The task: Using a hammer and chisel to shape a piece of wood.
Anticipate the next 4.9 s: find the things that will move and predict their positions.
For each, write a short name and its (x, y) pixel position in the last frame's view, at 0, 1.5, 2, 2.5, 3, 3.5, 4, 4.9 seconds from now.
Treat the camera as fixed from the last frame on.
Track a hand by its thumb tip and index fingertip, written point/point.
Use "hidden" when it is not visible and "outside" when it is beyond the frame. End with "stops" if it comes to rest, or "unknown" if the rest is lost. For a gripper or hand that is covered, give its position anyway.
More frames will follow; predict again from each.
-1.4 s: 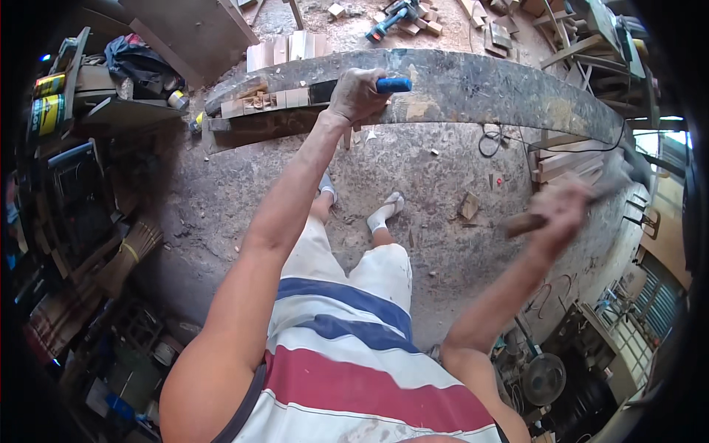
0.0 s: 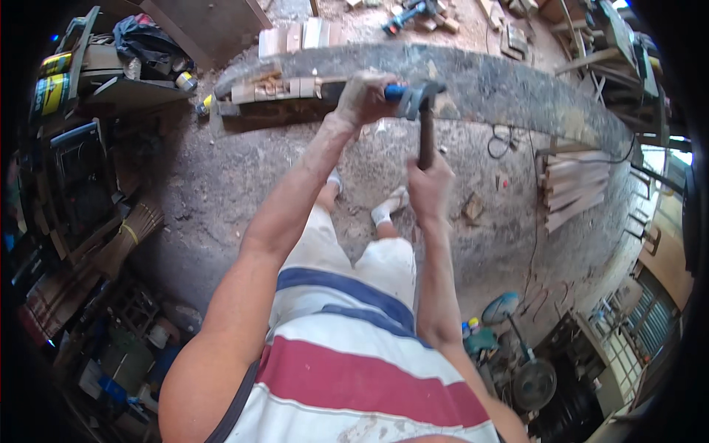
claw hammer with wooden handle: (427, 135) (421, 151) (471, 204) (421, 118) (447, 165) (476, 192) (541, 185) (438, 183)
wide chisel with blue handle: (366, 92) (363, 90) (373, 74) (365, 74) (378, 77) (365, 82) (382, 85) (369, 91)
left hand: (404, 90)/(393, 88) (392, 89)/(383, 88) (403, 71)/(397, 69) (400, 72)/(393, 70) (393, 69)/(381, 68) (397, 86)/(388, 85) (387, 63)/(386, 69) (401, 91)/(389, 86)
right hand: (420, 153)/(422, 157) (405, 165)/(407, 168) (457, 204)/(453, 213) (420, 131)/(423, 138) (456, 139)/(451, 149) (462, 187)/(458, 197) (471, 146)/(471, 155) (499, 164)/(485, 178)

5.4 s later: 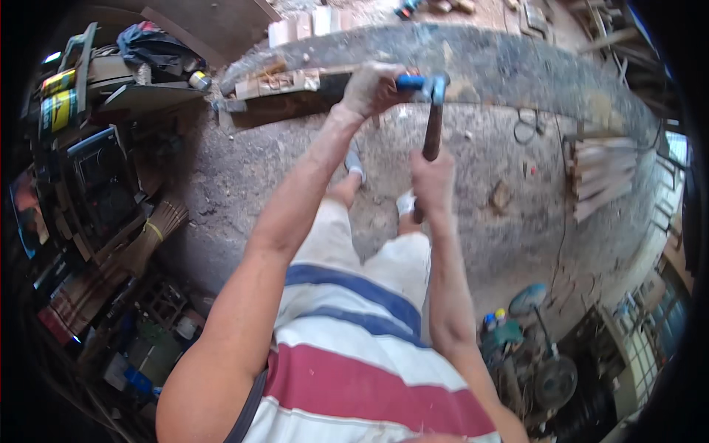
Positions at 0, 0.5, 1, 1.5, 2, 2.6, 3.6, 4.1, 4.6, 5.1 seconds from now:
claw hammer with wooden handle: (432, 133) (424, 139) (446, 153) (561, 203) (432, 163) (455, 125) (483, 179) (480, 217) (407, 137) (477, 292)
wide chisel with blue handle: (372, 83) (359, 90) (301, 54) (374, 85) (370, 79) (361, 78) (358, 73) (363, 84) (340, 79) (322, 167)
left hand: (418, 86)/(407, 83) (400, 92)/(401, 79) (346, 44)/(334, 49) (413, 86)/(399, 82) (405, 78)/(389, 72) (398, 78)/(387, 72) (352, 61)/(350, 57) (413, 95)/(399, 79) (380, 83)/(371, 76) (347, 162)/(345, 156)
right hand: (449, 147)/(447, 157) (423, 148)/(423, 156) (436, 166)/(439, 171) (542, 195)/(539, 210) (466, 145)/(461, 147) (445, 136)/(442, 148) (455, 175)/(453, 187) (468, 214)/(467, 228) (422, 146)/(419, 159) (474, 274)/(474, 284)

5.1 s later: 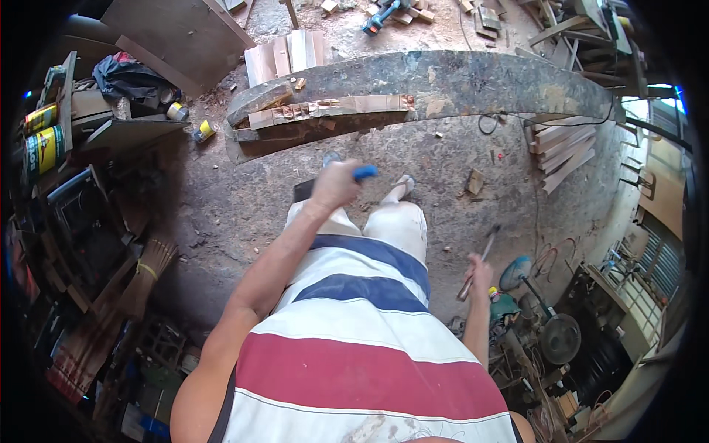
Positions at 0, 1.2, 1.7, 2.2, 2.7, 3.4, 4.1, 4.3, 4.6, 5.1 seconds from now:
claw hammer with wooden handle: (480, 262) (410, 141) (414, 147) (426, 153) (489, 132) (506, 91) stops
wide chisel with blue handle: (336, 182) (357, 105) (357, 113) (355, 113) (274, 136) (471, 141) (524, 123) (515, 109) (530, 95) (531, 91)
pale curved piece of wood: (329, 107) (329, 107) (329, 107) (329, 107) (329, 107) (329, 107) (331, 125) (387, 117) (423, 110) (428, 124)
left hand: (357, 175)/(354, 170) (388, 99)/(382, 98) (388, 110)/(382, 106) (385, 116)/(380, 111) (291, 131)/(278, 149) (475, 121)/(470, 110) (333, 109)/(330, 120) (377, 114)/(380, 109) (403, 96)/(413, 88) (391, 114)/(423, 90)
right hand: (472, 250)/(473, 258) (404, 158)/(408, 155) (405, 164)/(412, 163) (419, 167)/(424, 168) (497, 148)/(503, 145) (463, 96)/(451, 124) (527, 131)/(526, 131) (520, 117)/(518, 115) (536, 100)/(532, 93) (536, 93)/(536, 89)

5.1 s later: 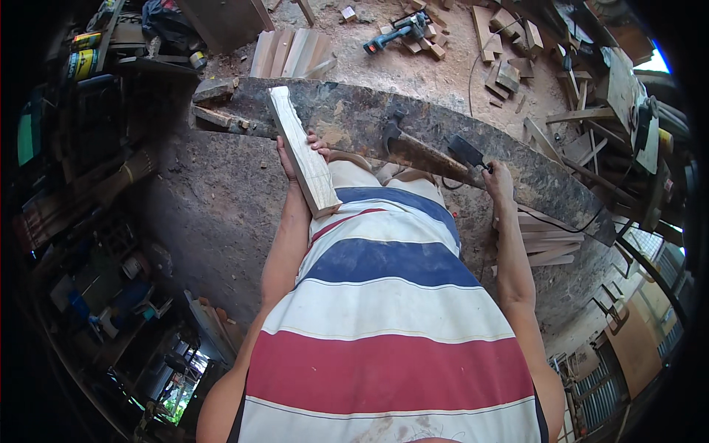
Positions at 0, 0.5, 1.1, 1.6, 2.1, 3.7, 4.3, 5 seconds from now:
wide chisel with blue handle: (481, 163) (481, 160) (480, 159) (480, 159) (482, 160) (485, 162) (378, 145) (266, 172)
pale curved piece of wood: (302, 152) (304, 150) (297, 154) (309, 159) (308, 154) (273, 116) (264, 109) (254, 108)
left hand: (274, 135)/(310, 122) (277, 130)/(306, 124) (282, 136)/(310, 146) (300, 144)/(320, 154) (298, 139)/(314, 151) (268, 97)/(274, 104) (255, 89)/(262, 103) (290, 165)/(288, 154)
right hand: (484, 167)/(489, 163) (483, 163)/(489, 153) (480, 163)/(488, 152) (480, 160)/(488, 152) (481, 159)/(490, 153) (486, 167)/(491, 168) (380, 157)/(388, 150) (404, 138)/(404, 128)

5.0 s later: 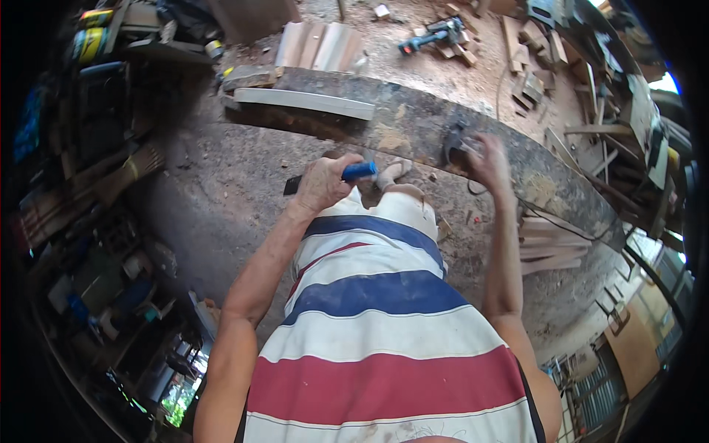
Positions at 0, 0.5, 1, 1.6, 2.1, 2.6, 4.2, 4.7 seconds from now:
claw hammer with wooden handle: (470, 155) (467, 162) (384, 224) (379, 202) (365, 238) (282, 186) (292, 150) (307, 158)
wide chisel with blue handle: (330, 177) (292, 150) (272, 114) (259, 107) (263, 105) (269, 110) (256, 105) (259, 106)
left hand: (358, 171)/(357, 159) (324, 143)/(309, 147) (292, 120)/(284, 118) (278, 108)/(269, 107) (281, 111)/(276, 105) (280, 115)/(277, 110) (273, 109)/(266, 106) (274, 109)/(269, 105)
right hand: (468, 151)/(468, 141) (464, 172)/(474, 175) (360, 206)/(361, 219) (333, 171)/(334, 177) (319, 179)/(311, 183) (295, 178)/(290, 187) (290, 162)/(292, 169) (292, 168)/(295, 171)

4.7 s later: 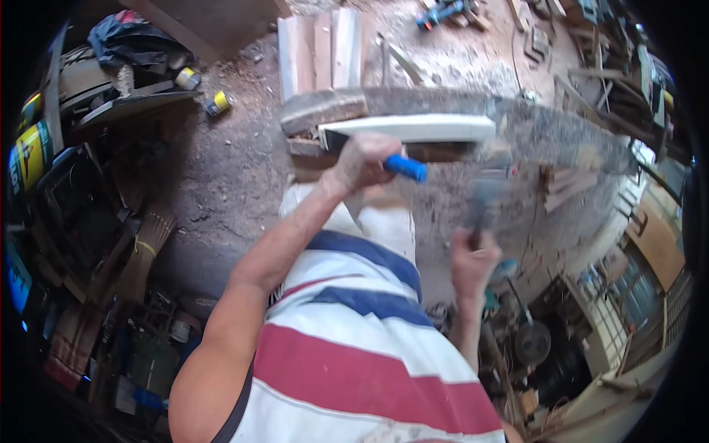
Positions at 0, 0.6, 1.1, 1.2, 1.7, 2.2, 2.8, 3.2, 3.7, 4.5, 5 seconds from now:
claw hammer with wooden handle: (481, 216) (552, 273) (457, 235) (418, 216) (469, 222) (496, 226) (545, 144) (552, 147) stops
wide chisel with blue handle: (373, 156) (373, 155) (375, 159) (355, 151) (352, 220) (352, 205) (435, 219) (485, 233) (525, 211) (581, 162) (570, 158)
pale curved piece of wood: (408, 128) (408, 128) (408, 128) (408, 128) (408, 128) (408, 128) (408, 128) (408, 128) (408, 128) (403, 120) (463, 142)
left hand: (397, 156)/(392, 154) (400, 156)/(394, 154) (392, 159)/(389, 153) (380, 154)/(379, 148) (370, 234)/(374, 227) (368, 210)/(368, 204) (440, 219)/(435, 215) (494, 220)/(496, 215) (528, 202)/(535, 194) (401, 106)/(384, 112) (465, 142)/(462, 132)
right hand: (476, 233)/(476, 234) (493, 242)/(491, 239) (443, 230)/(440, 238) (413, 229)/(416, 236) (425, 287)/(430, 290) (487, 234)/(492, 237) (541, 143)/(544, 133) (484, 188)/(481, 184) (504, 169)/(506, 184) (575, 158)/(576, 158) (568, 151)/(569, 161)

